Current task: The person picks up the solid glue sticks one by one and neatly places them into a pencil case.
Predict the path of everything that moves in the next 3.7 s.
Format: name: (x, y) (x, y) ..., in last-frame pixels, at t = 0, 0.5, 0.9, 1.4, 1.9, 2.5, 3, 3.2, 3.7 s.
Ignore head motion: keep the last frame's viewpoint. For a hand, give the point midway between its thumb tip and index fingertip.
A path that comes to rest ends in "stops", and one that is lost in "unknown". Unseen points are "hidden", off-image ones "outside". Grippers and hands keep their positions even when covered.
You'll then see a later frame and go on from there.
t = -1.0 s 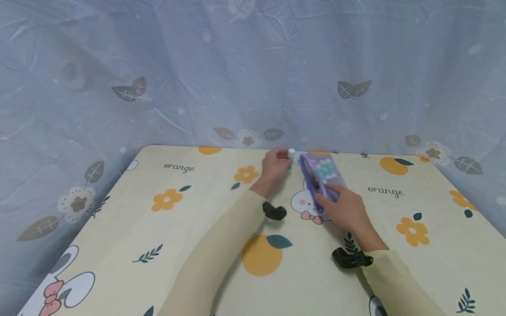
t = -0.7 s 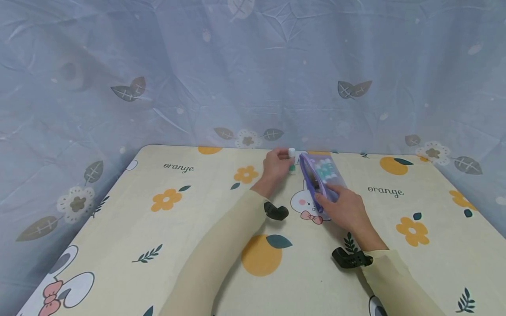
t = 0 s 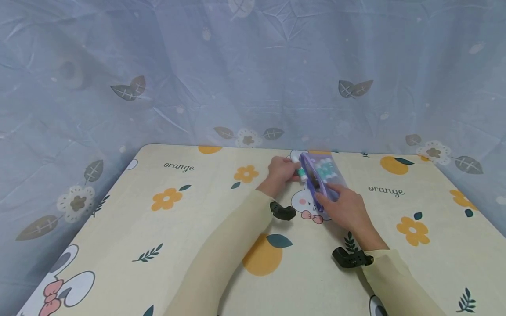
left hand: (296, 163) (301, 165) (306, 163) (308, 161) (309, 160) (301, 160) (294, 162) (300, 168) (307, 167)

